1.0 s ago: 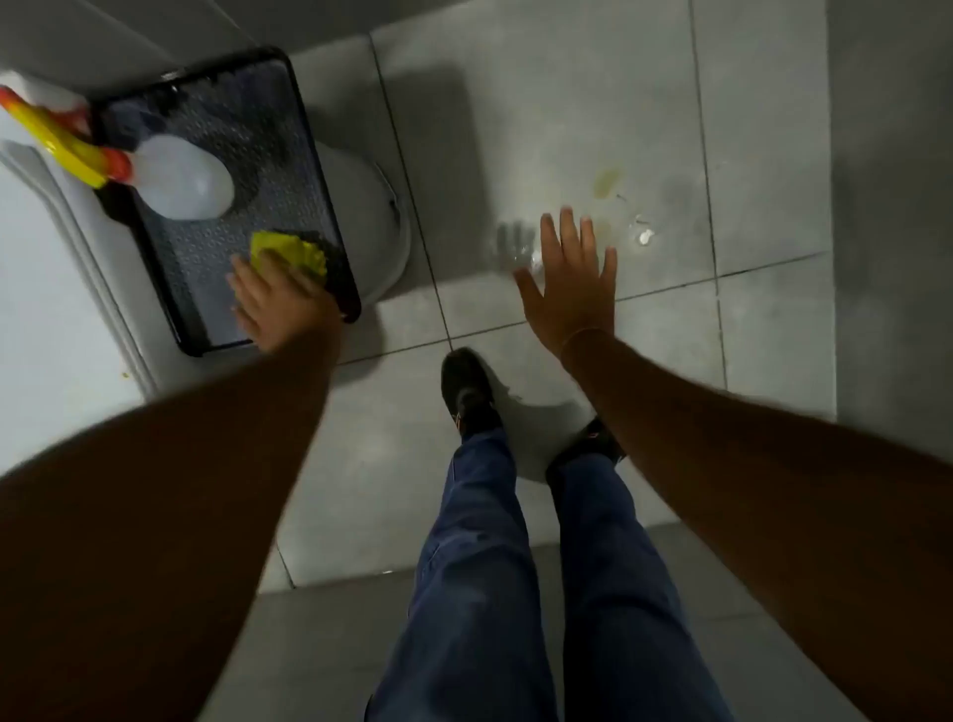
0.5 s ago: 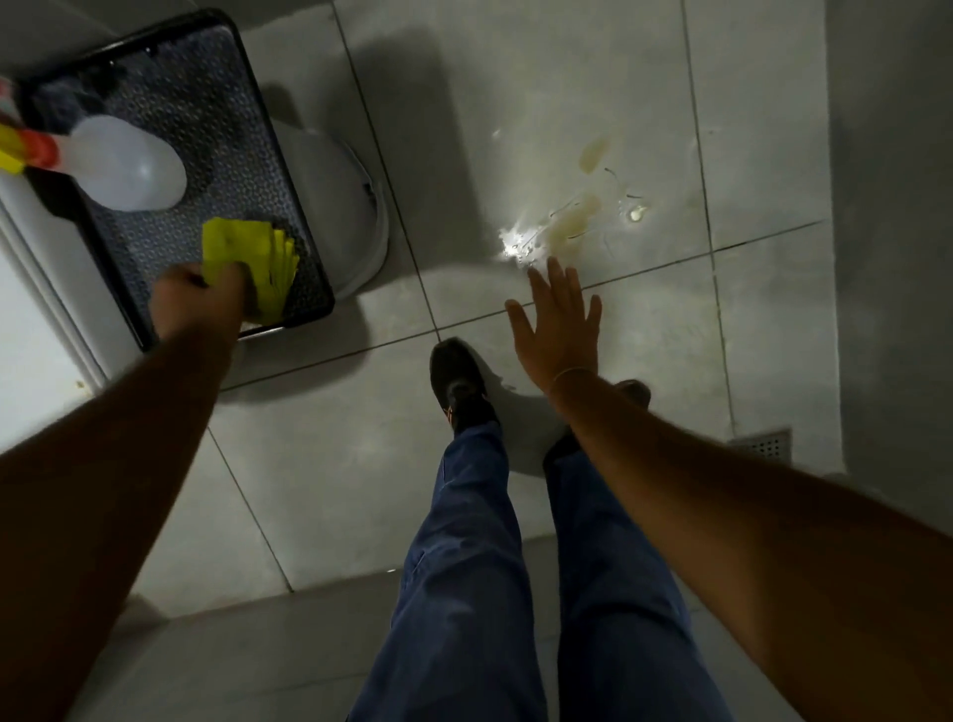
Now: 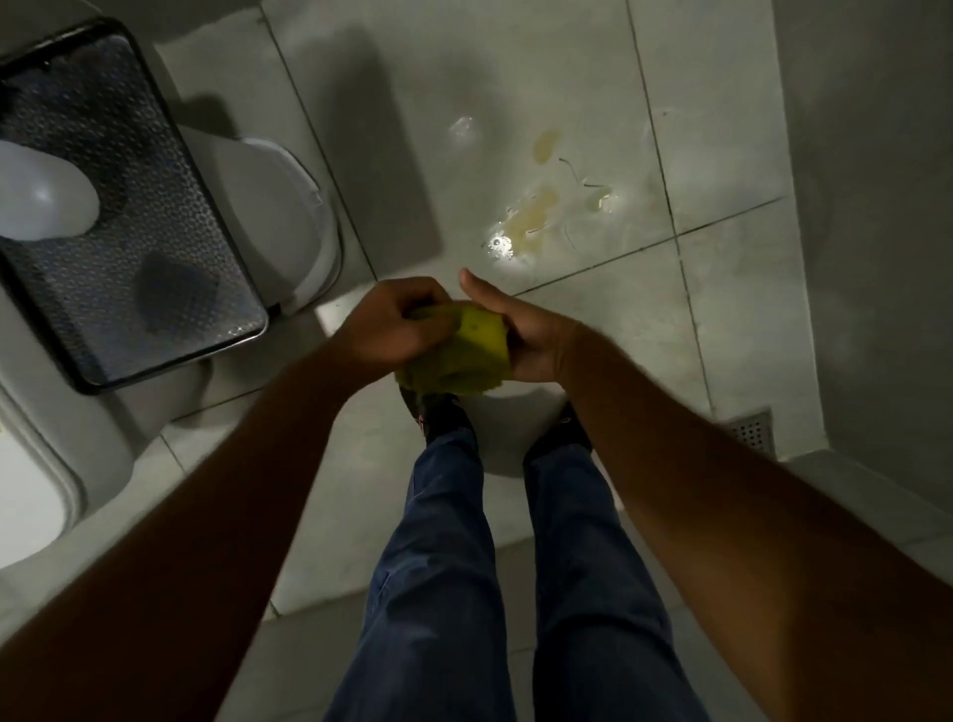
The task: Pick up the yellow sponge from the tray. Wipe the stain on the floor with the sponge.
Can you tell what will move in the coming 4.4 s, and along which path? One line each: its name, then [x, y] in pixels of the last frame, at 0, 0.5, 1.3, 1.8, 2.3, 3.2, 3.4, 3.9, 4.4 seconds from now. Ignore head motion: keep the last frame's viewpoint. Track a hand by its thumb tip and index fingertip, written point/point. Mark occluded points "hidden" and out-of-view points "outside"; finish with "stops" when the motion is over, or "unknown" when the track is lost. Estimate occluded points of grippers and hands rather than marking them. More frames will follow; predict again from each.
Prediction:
yellow sponge cloth: [459, 348] [589, 282] [613, 258] [555, 248] [490, 268] [567, 207] [559, 188] [565, 201] [542, 169]
left hand: [453, 318]/[460, 322] [477, 290]/[455, 262] [464, 256]/[446, 227] [453, 259]/[445, 227] [450, 269]/[448, 228] stops
right hand: [456, 276]/[415, 315] [576, 291]/[585, 284] [595, 278]/[623, 244] [553, 261]/[542, 232] [491, 285]/[469, 254] [562, 223]/[553, 190] [536, 201]/[552, 170] [553, 212]/[557, 181] [535, 188]/[526, 150]

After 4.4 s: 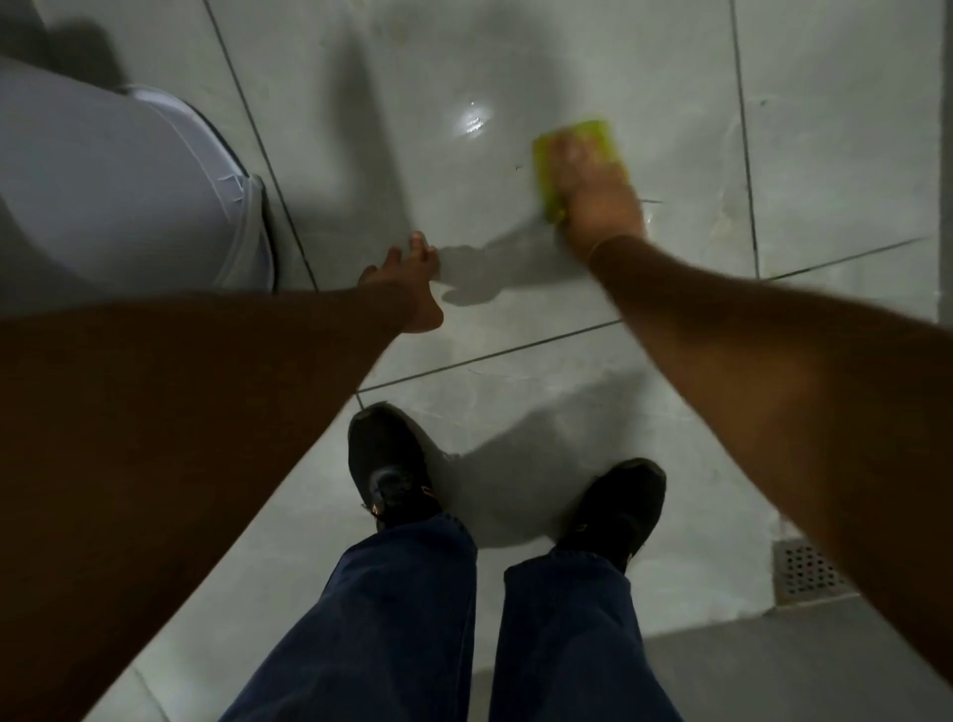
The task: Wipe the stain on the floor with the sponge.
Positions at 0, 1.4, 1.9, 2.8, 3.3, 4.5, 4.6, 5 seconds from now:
yellow sponge cloth: [578, 168] [665, 190] [719, 231] [560, 178] [701, 127] [540, 264] [632, 252] [615, 278]
right hand: [565, 196]/[557, 138] [649, 198]/[665, 147] [691, 247]/[737, 201] [531, 210]/[539, 156] [656, 175]/[694, 107] [539, 289]/[510, 252] [626, 284]/[613, 231] [587, 327]/[589, 290]

